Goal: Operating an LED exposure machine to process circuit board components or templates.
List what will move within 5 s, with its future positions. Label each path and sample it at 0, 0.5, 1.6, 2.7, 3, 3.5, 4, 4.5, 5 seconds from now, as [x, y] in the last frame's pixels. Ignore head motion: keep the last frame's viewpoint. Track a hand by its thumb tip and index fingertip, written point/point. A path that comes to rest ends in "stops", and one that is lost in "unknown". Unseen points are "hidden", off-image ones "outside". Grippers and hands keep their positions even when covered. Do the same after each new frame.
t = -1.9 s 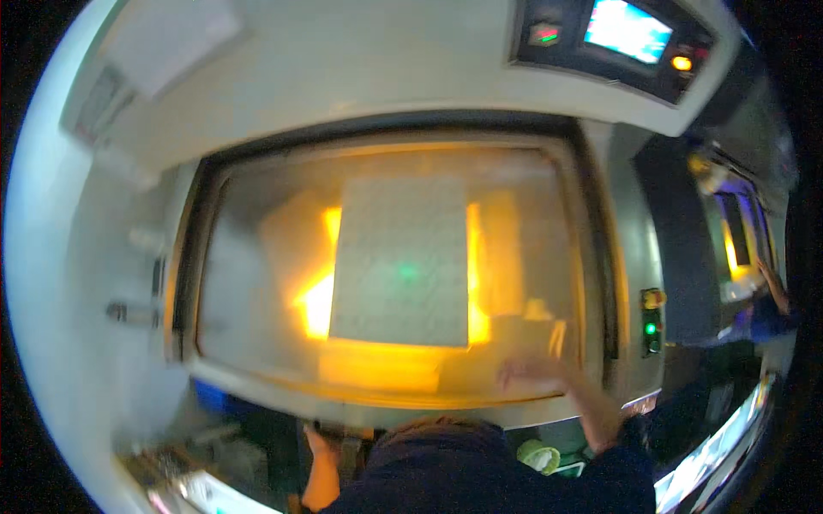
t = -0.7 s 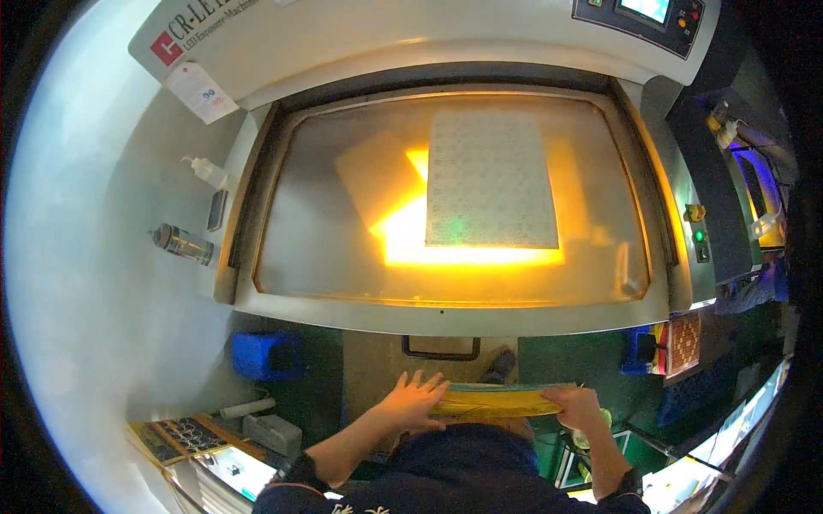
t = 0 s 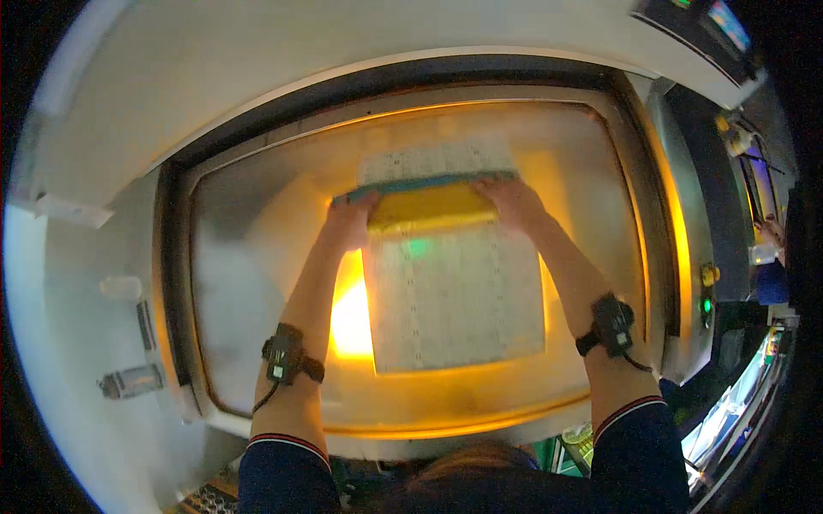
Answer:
yellow squeegee with blue edge: [427, 204] [445, 292] [474, 385] [447, 404] [410, 252] [522, 282] [513, 381] [470, 399] [395, 367]
left hand: [356, 228]/[365, 195] [374, 322]/[385, 285] [397, 386]/[416, 361] [387, 426]/[406, 398] [345, 296]/[350, 260] [475, 323]/[475, 286] [448, 417]/[465, 385] [407, 432]/[410, 407] [359, 386]/[362, 361]
right hand: [489, 207]/[465, 184] [516, 301]/[495, 277] [544, 363]/[524, 353] [670, 313]/[697, 299] [672, 328]/[700, 315] [666, 329]/[698, 314] [680, 313]/[702, 305] [556, 388]/[570, 369] [494, 375]/[504, 351]

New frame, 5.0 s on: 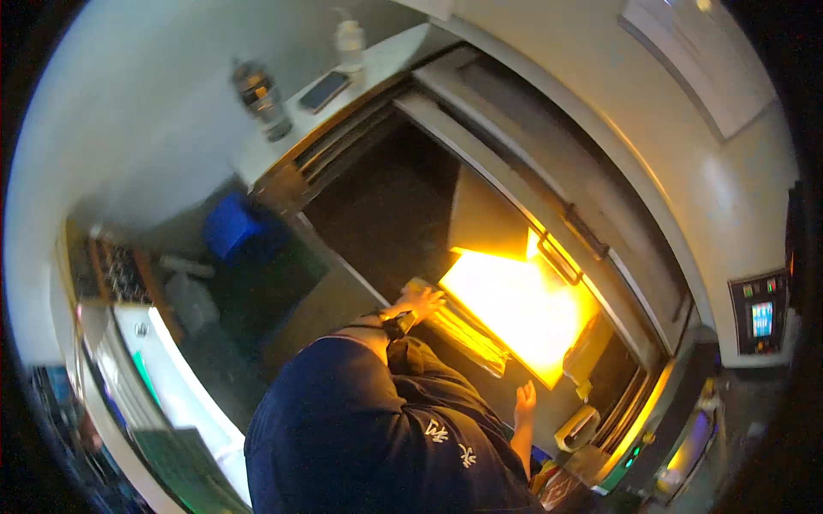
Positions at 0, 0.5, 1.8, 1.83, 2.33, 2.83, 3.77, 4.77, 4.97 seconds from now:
yellow squeegee with blue edge: [457, 329] [444, 327] [444, 345] stops
green circuit board with black slots: hidden [517, 145] [517, 145] [517, 145] [517, 145] [448, 179] [173, 507] [138, 483] [138, 483]
lower exposure frame lid with clear film and black handle: [527, 218] [561, 210] outside outside hidden hidden hidden hidden hidden
left hand: [421, 317]/[443, 303] [436, 328]/[449, 307] [626, 332]/[657, 375] [632, 346]/[658, 375] [399, 236]/[416, 204] [362, 180]/[376, 181] [361, 409]/[365, 408] [339, 413]/[342, 409] [341, 414]/[341, 410]
right hand: [517, 390]/[528, 383] [518, 335]/[540, 316] [405, 398]/[427, 394] [407, 392]/[427, 387] [471, 325]/[499, 329] [487, 308]/[501, 333] [220, 426]/[219, 419] [207, 413]/[217, 409] [199, 425]/[213, 443]

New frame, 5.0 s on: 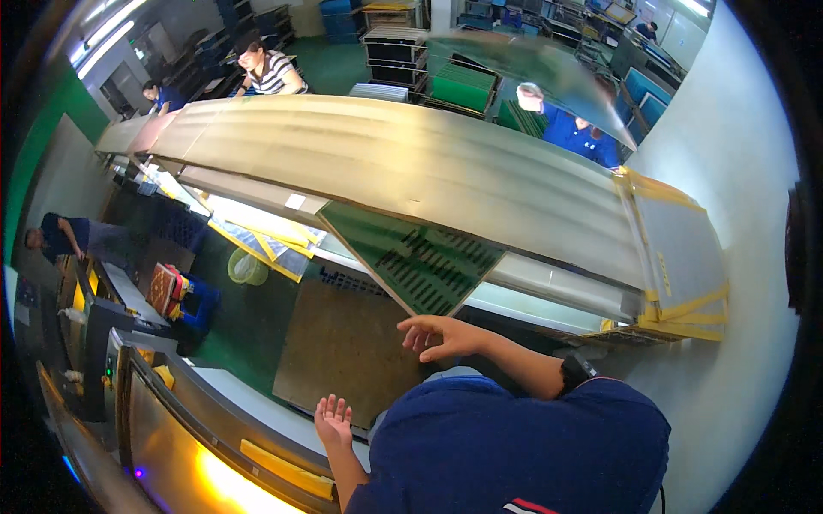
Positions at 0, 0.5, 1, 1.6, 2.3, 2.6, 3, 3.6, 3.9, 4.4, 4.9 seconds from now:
green circuit board with black slots: [540, 80] [480, 192] [233, 365] outside outside stops
lower exposure frame lid with clear film and black handle: [77, 437] [77, 437] [77, 437] [77, 437] hidden outside outside outside [246, 513] stops
left hand: [316, 405]/[324, 398] [316, 344]/[326, 331] [262, 437]/[259, 419] outside outside outside [267, 458]/[256, 452] outside [294, 508]/outside [294, 492]/outside [296, 493]/outside
right hand: [420, 360]/[401, 330] [396, 271]/[383, 261] [353, 429]/[345, 431] [269, 490]/[273, 485] unknown

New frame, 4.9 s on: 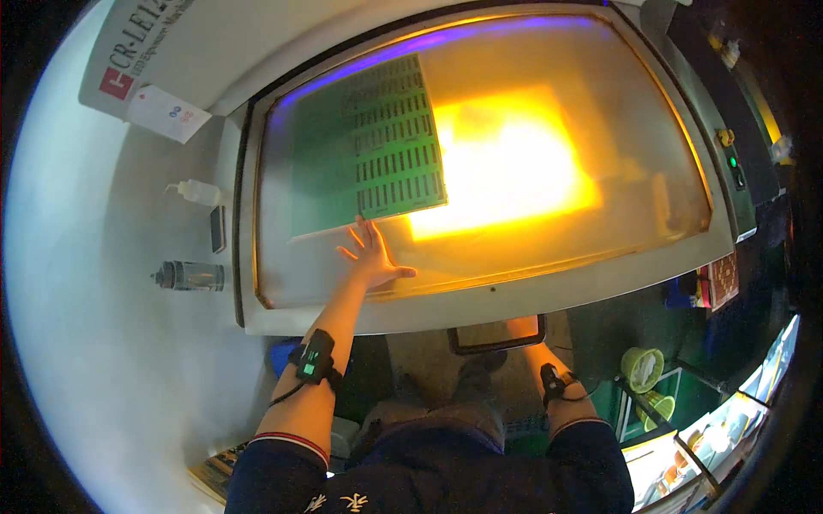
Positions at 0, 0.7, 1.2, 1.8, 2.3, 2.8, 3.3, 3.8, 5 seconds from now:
yellow squeegee with blue edge: hidden [625, 405] [405, 315] [323, 119] [319, 96] [372, 261] [415, 272] [402, 61] [500, 250]
left hand: [416, 275]/[367, 220] [427, 261]/[378, 210] [365, 326]/[367, 283] [293, 156]/[307, 140] [300, 114]/[307, 92] [324, 263]/[335, 237] [354, 293]/[367, 262] [351, 90]/[365, 71] [411, 307]/[425, 264]
right hand: [505, 305]/[510, 293] [586, 456]/[603, 438] [495, 301]/[476, 280] [390, 113]/[369, 104] [389, 73]/[366, 67] [449, 246]/[421, 224] [488, 270]/[465, 247] [459, 60]/[435, 49] [598, 217]/[587, 193]

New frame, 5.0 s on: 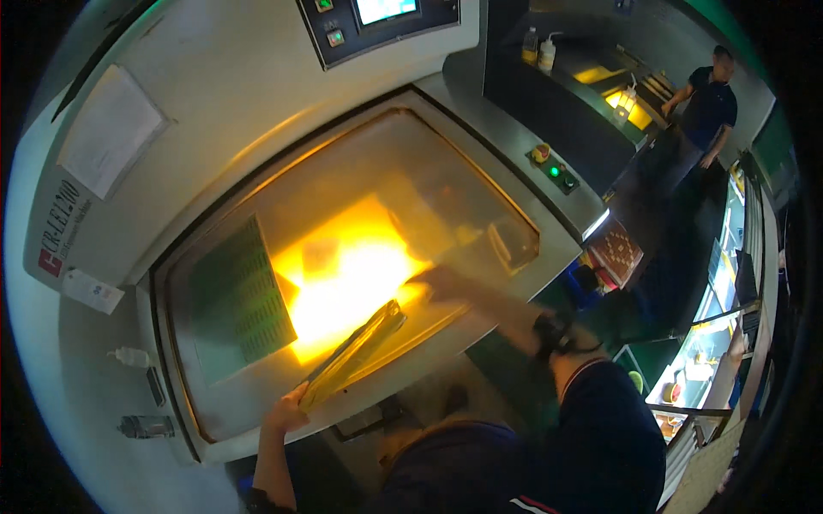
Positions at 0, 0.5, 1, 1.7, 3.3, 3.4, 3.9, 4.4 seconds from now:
yellow squeegee with blue edge: [352, 356] [358, 352] [351, 373] [240, 238] [333, 364] [333, 363] [308, 375] hidden
upper exposure frame lid with clear film and black handle: hidden hidden hidden hidden [237, 229] [237, 229] [292, 267] [254, 341]
left hand: [302, 419]/[301, 384] [309, 414]/[308, 374] [298, 425]/[299, 390] [231, 284]/[225, 266] [300, 392]/[290, 374] [313, 392]/[304, 372] [340, 355]/[331, 332] [374, 422]/[349, 427]
right hand: [423, 298]/[405, 283] [552, 196]/[570, 171] [462, 300]/[457, 274] [394, 378]/[394, 358] [445, 443]/[458, 439] [468, 465]/[477, 466] [429, 376]/[432, 364] [405, 398]/[399, 396]

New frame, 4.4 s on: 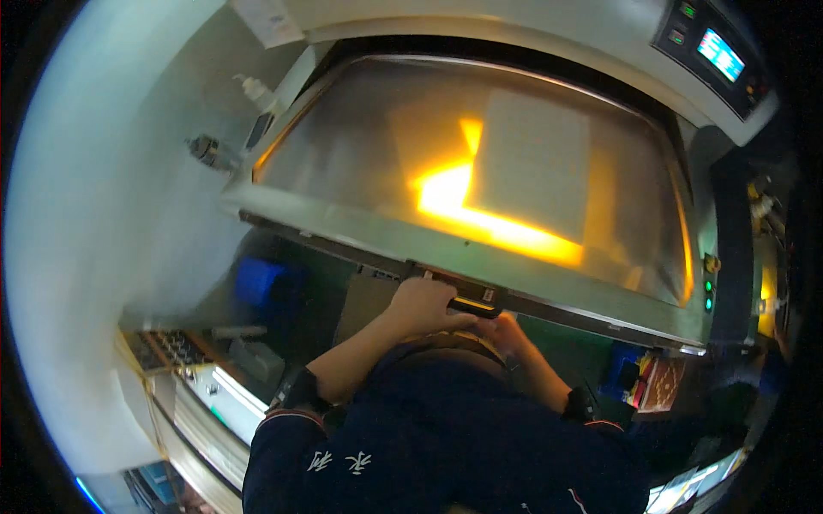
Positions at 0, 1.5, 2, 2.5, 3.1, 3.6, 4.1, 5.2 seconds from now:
white patterned circuit board: [532, 167] [524, 402] outside outside outside outside hidden hidden
white patterned circuit board: hidden outside outside outside [600, 369] [478, 184] [483, 176] [483, 176]
white patterned circuit board: hidden hidden hidden hidden outside outside [622, 428] [611, 209]
upper exposure frame lid with clear film and black handle: [482, 173] [590, 139] [629, 195] [654, 215] [654, 215] [654, 215] [654, 215] [594, 193]
left hand: [476, 323]/[442, 307] [347, 79]/[386, 42] [445, 125]/[475, 96] [486, 383]/[500, 379] [512, 309]/[529, 292] [411, 199]/[405, 179] [456, 249]/[465, 225] [364, 221]/[388, 250]
right hand: [481, 323]/[476, 317] [458, 441]/[462, 435] outside outside [512, 494]/[531, 495] outside [572, 495]/[588, 489] [577, 282]/[585, 264]

